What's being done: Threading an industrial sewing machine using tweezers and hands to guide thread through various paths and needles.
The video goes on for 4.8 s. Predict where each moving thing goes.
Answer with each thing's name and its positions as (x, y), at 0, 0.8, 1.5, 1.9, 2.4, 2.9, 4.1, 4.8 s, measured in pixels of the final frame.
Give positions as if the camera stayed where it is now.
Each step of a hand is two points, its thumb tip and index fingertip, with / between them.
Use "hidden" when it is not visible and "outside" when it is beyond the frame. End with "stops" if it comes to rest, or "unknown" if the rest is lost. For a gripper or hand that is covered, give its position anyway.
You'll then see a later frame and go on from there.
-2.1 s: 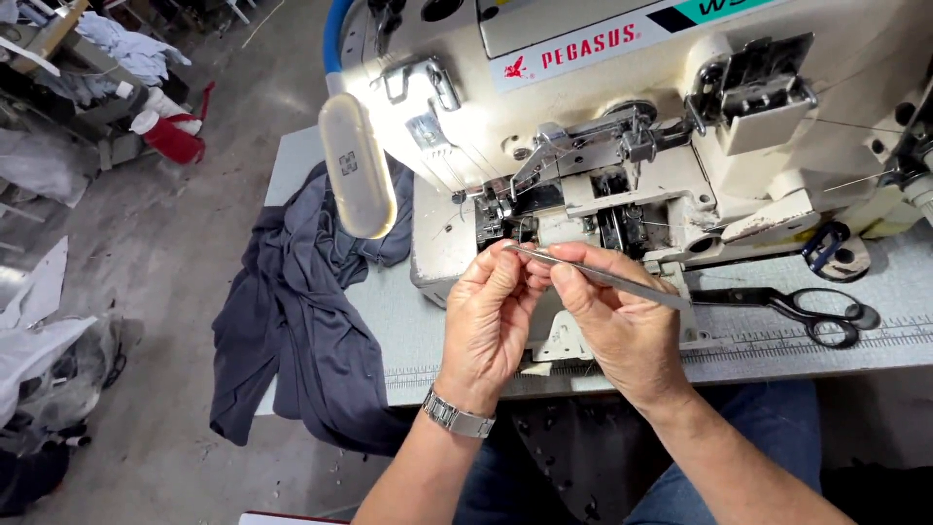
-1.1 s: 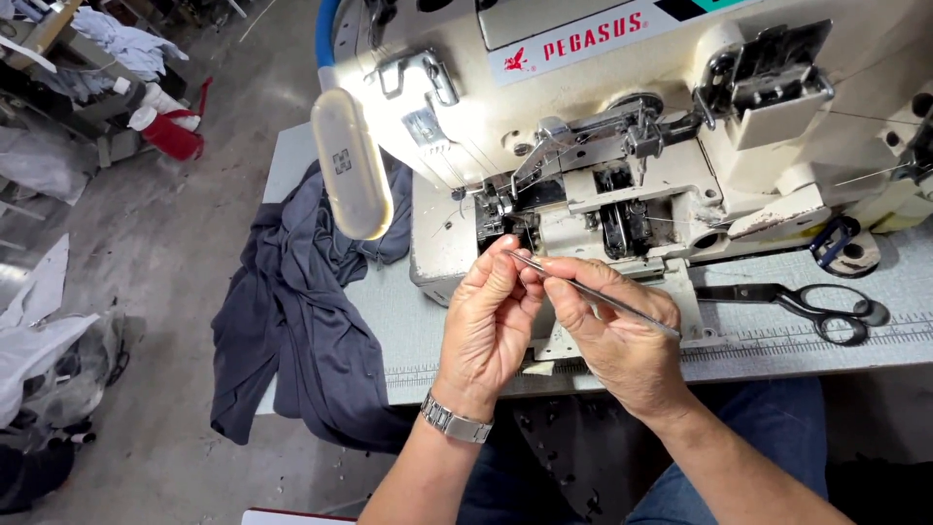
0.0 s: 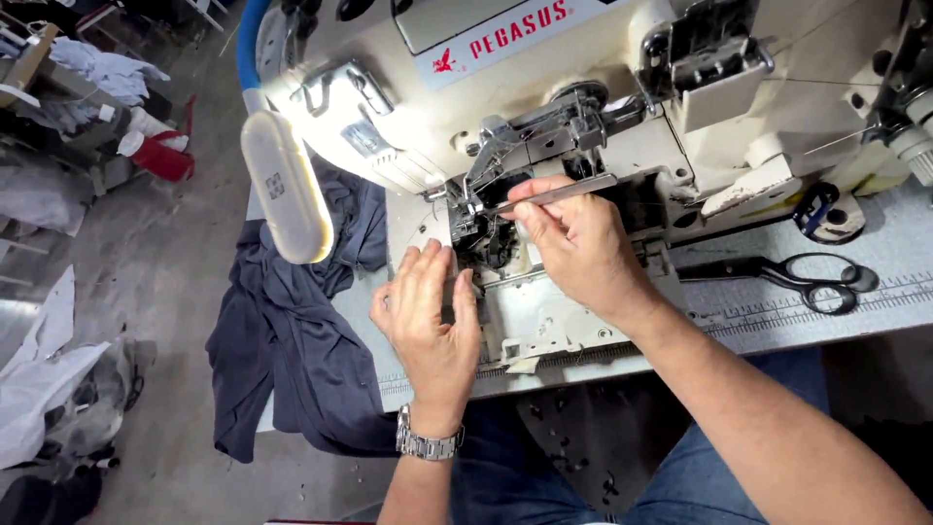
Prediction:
metal tweezers: (547, 197) (550, 195) (552, 204) (548, 222) (553, 222) (547, 224) (543, 222) (544, 233)
left hand: (469, 272)/(452, 250) (467, 267)/(454, 249) (490, 257)/(455, 246) (487, 256)/(455, 246) (482, 255)/(456, 245) stops
right hand: (515, 206)/(504, 195) (513, 201)/(504, 191) (517, 209)/(510, 197) (514, 224)/(507, 211) (516, 221)/(509, 208) (514, 221)/(506, 210) (511, 217)/(502, 206) (510, 228)/(506, 206)

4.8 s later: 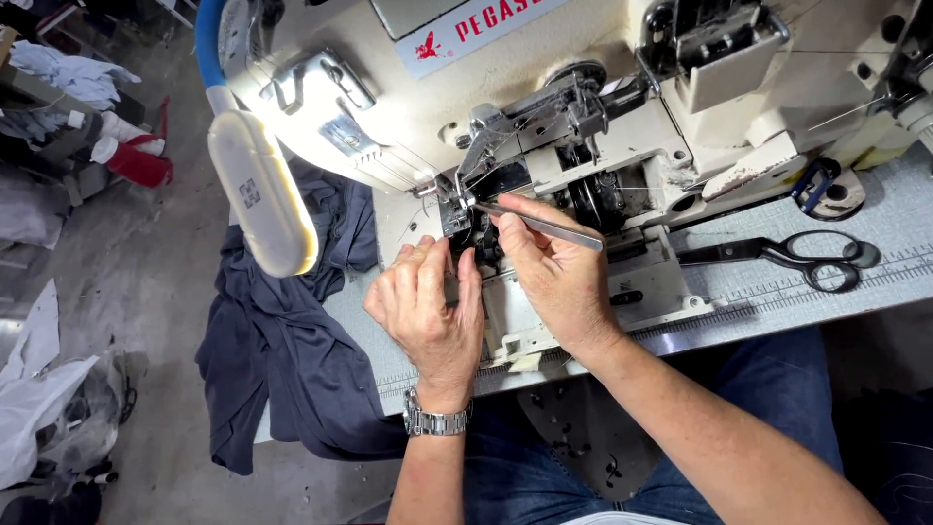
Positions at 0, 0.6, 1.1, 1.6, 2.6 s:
metal tweezers: (539, 225) (560, 216) (558, 212) (600, 221) (529, 200)
left hand: (470, 250)/(448, 243) (471, 249)/(451, 244) (473, 247)/(452, 242) (479, 249)/(456, 239) (503, 307)/(510, 306)
right hand: (504, 221)/(499, 199) (520, 210)/(513, 192) (520, 205)/(510, 191) (553, 214)/(540, 198) (520, 240)/(495, 241)

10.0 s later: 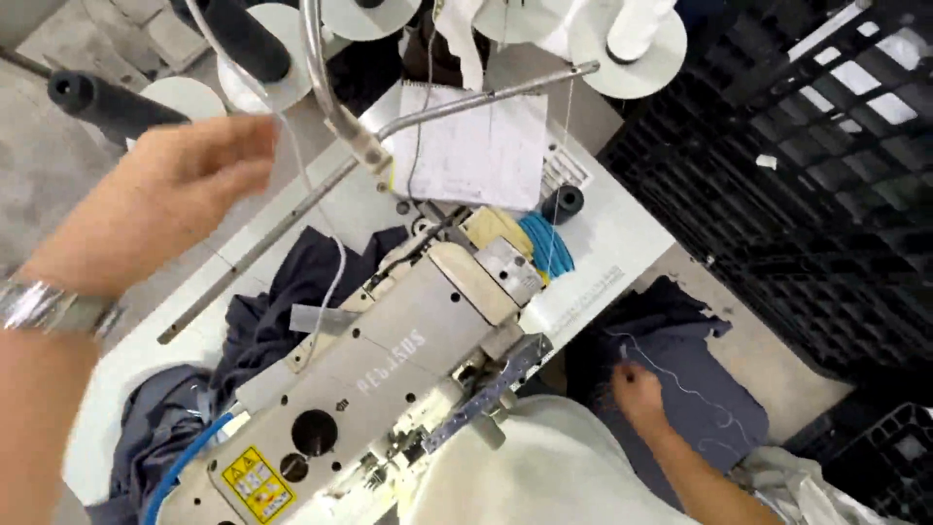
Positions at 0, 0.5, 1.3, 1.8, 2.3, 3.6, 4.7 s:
dark grey thread spool: (563, 204) (556, 201) outside outside outside outside outside
left hand: (268, 168)/(281, 130) outside outside outside outside outside outside
right hand: (618, 367)/(615, 378) (538, 212)/(555, 176) outside/(405, 504) outside outside (347, 524)/outside outside

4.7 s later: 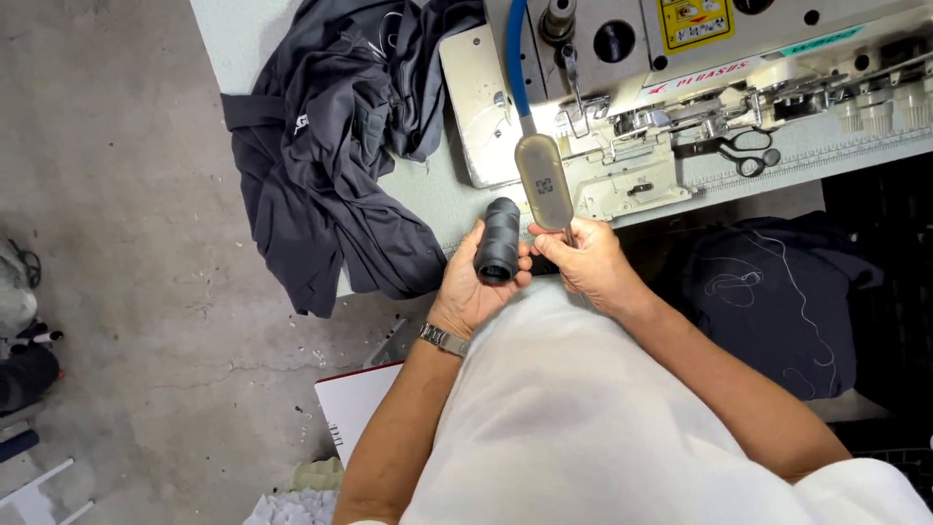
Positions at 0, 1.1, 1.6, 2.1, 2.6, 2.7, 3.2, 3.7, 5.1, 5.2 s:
dark grey thread spool: (499, 242) (515, 245) (520, 244) (512, 245) (508, 242) (511, 243) (509, 237) stops
left hand: (487, 221)/(522, 238) (518, 265)/(496, 198) (541, 273)/(502, 201) (519, 277)/(491, 200) (526, 258)/(484, 198) (507, 239)/(488, 201) (515, 264)/(483, 194) (532, 262)/(490, 194) (504, 251)/(523, 216) (498, 247)/(521, 216)
right hand: (536, 233)/(541, 244) (535, 247)/(533, 225) (554, 251)/(548, 238) (551, 260)/(535, 247) (542, 256)/(531, 245) (544, 255)/(531, 244) (540, 253)/(529, 234) (544, 249)/(538, 236) (549, 246)/(556, 256) (543, 243)/(554, 253)

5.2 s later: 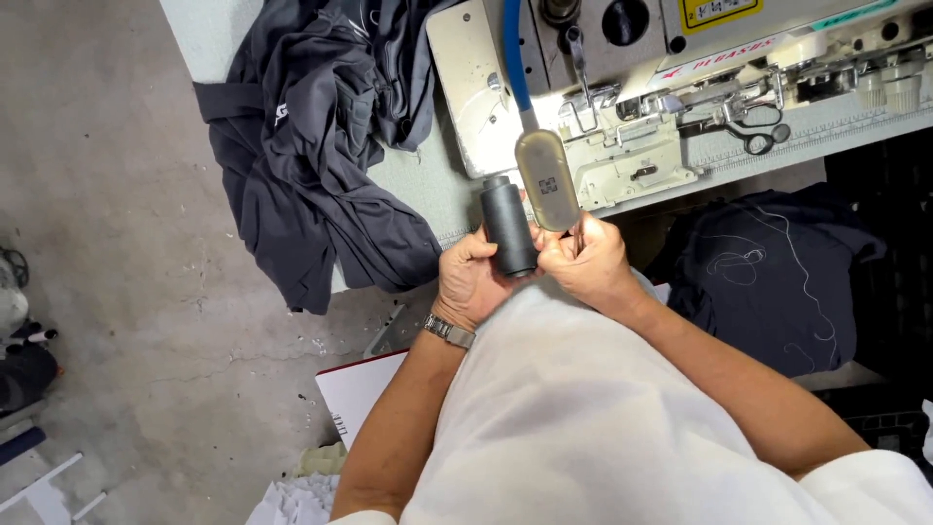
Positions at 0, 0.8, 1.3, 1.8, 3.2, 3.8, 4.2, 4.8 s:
metal tweezers: (577, 236) (554, 258) (558, 267) (568, 254) (578, 246) (577, 239) (583, 233) (598, 234)
left hand: (494, 245)/(518, 210) (483, 247)/(515, 213) (492, 245)/(524, 206) (494, 240)/(524, 200) (503, 251)/(499, 186) (503, 240)/(494, 198) (480, 215)/(469, 183) (479, 211)/(461, 181)
right hand: (542, 237)/(554, 247) (539, 258)/(527, 246) (540, 256)/(546, 263) (551, 242)/(562, 260) (566, 243)/(567, 249) (552, 247)/(564, 243) (550, 244)/(552, 253) (567, 210)/(563, 232)

